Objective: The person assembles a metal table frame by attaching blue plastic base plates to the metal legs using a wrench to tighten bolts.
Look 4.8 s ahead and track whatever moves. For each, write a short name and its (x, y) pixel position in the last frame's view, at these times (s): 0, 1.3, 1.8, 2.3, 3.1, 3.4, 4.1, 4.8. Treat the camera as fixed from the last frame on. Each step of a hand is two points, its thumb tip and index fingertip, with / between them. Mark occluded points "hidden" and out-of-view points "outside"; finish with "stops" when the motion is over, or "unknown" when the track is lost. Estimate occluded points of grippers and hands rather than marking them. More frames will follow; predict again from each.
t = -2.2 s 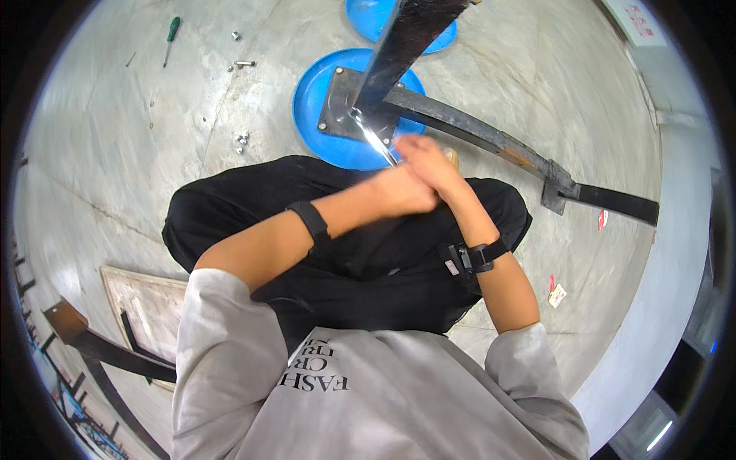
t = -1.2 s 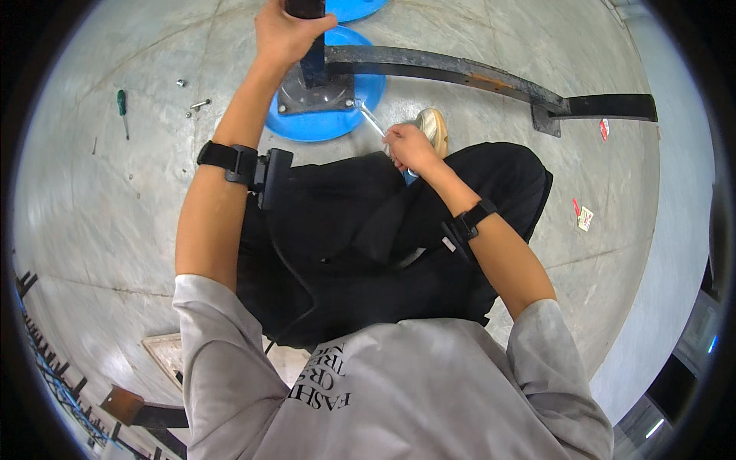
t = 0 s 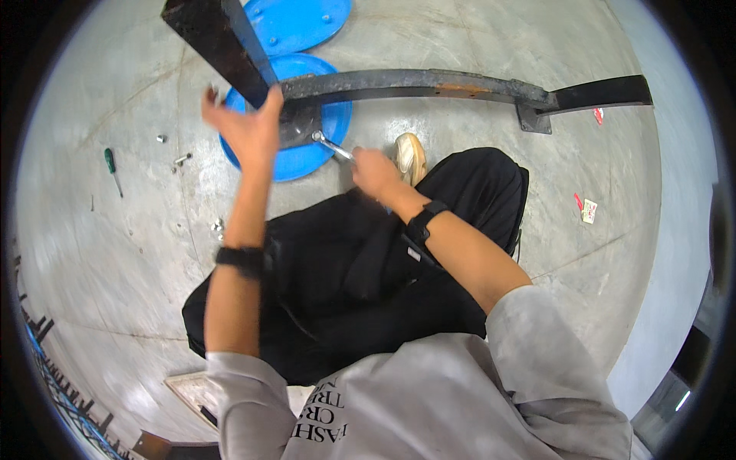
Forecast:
black metal frame with bolted blue disc: (283, 115) (271, 126) (283, 121) stops
left hand: (278, 89)/(224, 82) (260, 18)/(247, 19) (247, 22)/(242, 14) (246, 27)/(238, 21) (266, 72)/(208, 47) (257, 79)/(198, 57) (302, 160)/(289, 151) (335, 156)/(333, 162)

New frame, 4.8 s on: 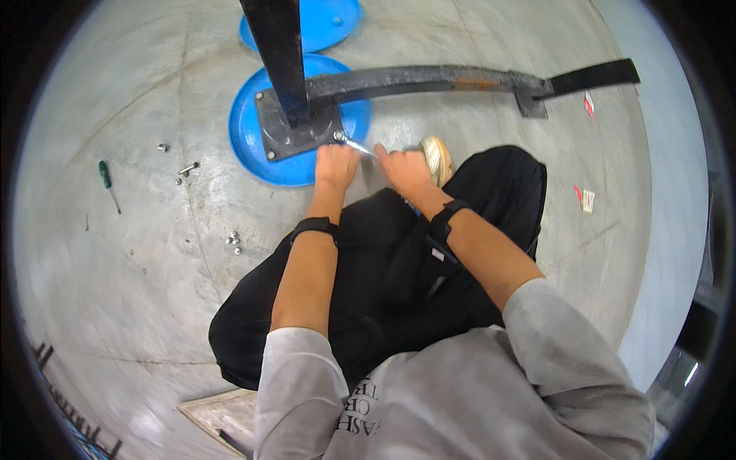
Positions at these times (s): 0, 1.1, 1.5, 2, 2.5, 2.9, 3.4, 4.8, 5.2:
silver combination wrench: (367, 152) (373, 144) (372, 139) (367, 138) (378, 136) (389, 128) (374, 147) (371, 159) (371, 141)
right hand: (389, 164)/(385, 154) (395, 159)/(391, 148) (396, 147)/(390, 138) (391, 144)/(386, 137) (399, 140)/(409, 136) (408, 128)/(414, 139) (393, 162)/(394, 172) (381, 168)/(395, 185) (385, 144)/(414, 147)

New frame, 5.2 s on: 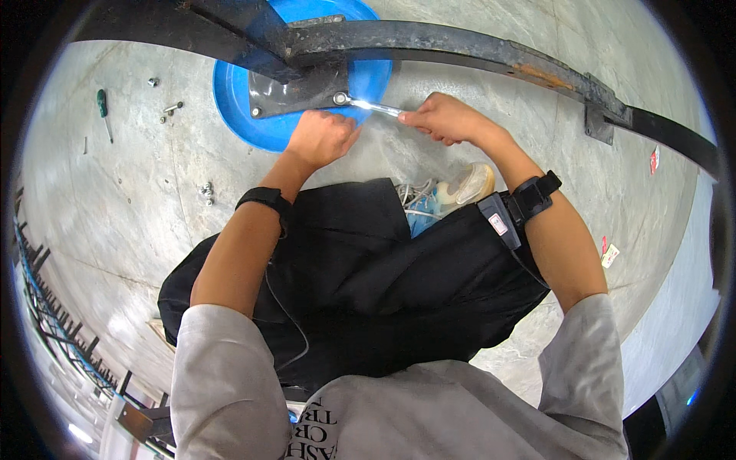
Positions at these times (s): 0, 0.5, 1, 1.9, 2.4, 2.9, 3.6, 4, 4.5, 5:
silver combination wrench: (382, 109) (389, 95) (387, 106) (386, 112) (384, 93) (385, 95) (389, 104) (385, 132) (386, 129) (387, 117)
right hand: (398, 118)/(433, 132) (416, 99)/(449, 107) (418, 110)/(424, 124) (397, 126)/(429, 134) (413, 102)/(439, 99) (414, 98)/(438, 98) (415, 108)/(424, 121) (404, 146)/(409, 160) (406, 145)/(408, 156) (397, 130)/(421, 144)

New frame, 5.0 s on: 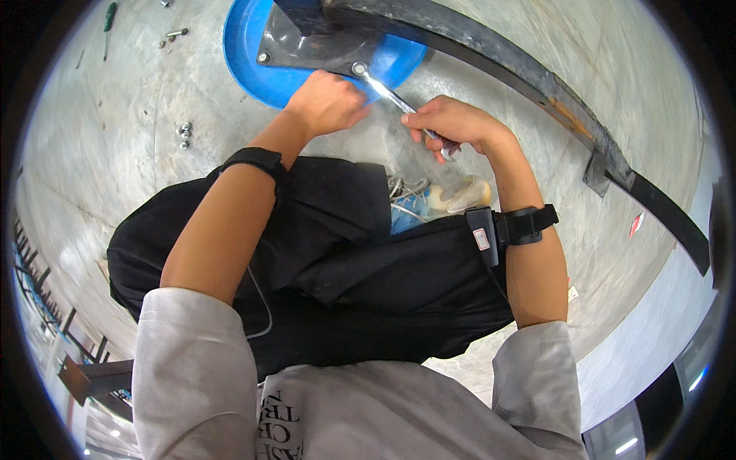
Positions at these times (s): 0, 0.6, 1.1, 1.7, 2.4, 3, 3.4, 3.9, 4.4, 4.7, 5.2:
silver combination wrench: (400, 105) (407, 83) (413, 51) (386, 106) (386, 113) (418, 79) (407, 105) (371, 113) (424, 66) (401, 101) (367, 111)
black metal frame with bolted blue disc: (317, 32) (320, 34) (320, 32) (335, 25) (342, 24) (339, 28) stops
left hand: (365, 109)/(348, 104) (367, 109)/(348, 106) (369, 109)/(350, 106) (260, 73)/(249, 78) (295, 82)/(288, 98) (289, 84)/(282, 99) (290, 81)/(286, 99) (289, 82)/(285, 104) (286, 82)/(284, 99) stops
right hand: (406, 121)/(425, 143) (428, 99)/(445, 105) (446, 83)/(451, 91) (389, 132)/(381, 137) (391, 134)/(382, 140) (446, 91)/(460, 103) (430, 128)/(426, 134) (372, 138)/(364, 145) (451, 97)/(454, 101) (424, 128)/(415, 135) (366, 143)/(354, 145)

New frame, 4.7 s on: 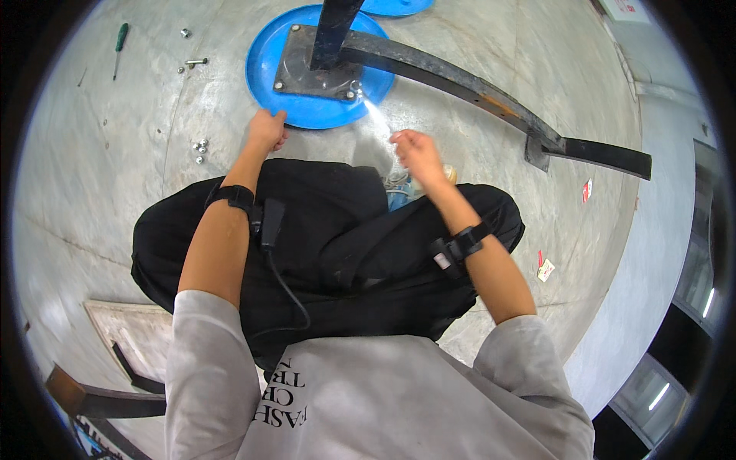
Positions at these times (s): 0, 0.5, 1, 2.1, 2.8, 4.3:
silver combination wrench: (378, 118) (353, 129) (385, 100) (355, 135) (347, 135) (378, 137)
left hand: (284, 112)/(279, 125) (284, 114)/(279, 126) (284, 113)/(280, 127) (285, 113)/(278, 126) (283, 114)/(275, 128) (302, 98)/(302, 120)
right hand: (397, 135)/(391, 143) (355, 154)/(344, 157) (410, 109)/(415, 110) (359, 154)/(354, 158) (348, 152)/(341, 157) (405, 173)/(392, 178)

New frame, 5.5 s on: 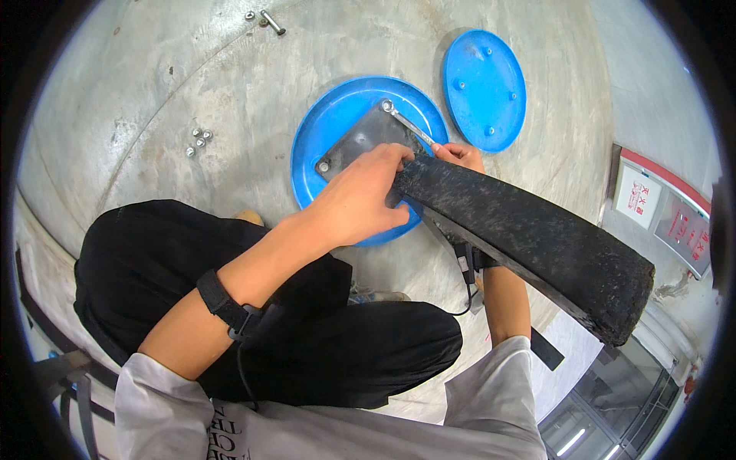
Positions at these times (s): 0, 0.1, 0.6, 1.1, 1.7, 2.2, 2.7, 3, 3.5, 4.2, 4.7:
silver combination wrench: (417, 132) (415, 133) (407, 130) (407, 130) (403, 130) (403, 132) (407, 133) (418, 128) (407, 77) (413, 31) (466, 180)
left hand: (403, 207)/(405, 159) (407, 208)/(408, 158) (421, 214)/(427, 161) (421, 214)/(424, 160) (443, 229)/(465, 158) (529, 294)/(589, 211) (344, 91)/(347, 80) (338, 91)/(347, 82) (337, 94)/(345, 84) (340, 94)/(348, 83) (338, 95)/(344, 89)
right hand: (433, 148)/(433, 162) (430, 149)/(430, 165) (430, 161)/(426, 171) (424, 158)/(420, 176) (432, 193)/(436, 187) (455, 200)/(464, 188) (443, 174)/(453, 158) (446, 154)/(450, 144) (436, 50)/(432, 41) (452, 22)/(446, 10) (490, 198)/(482, 207)

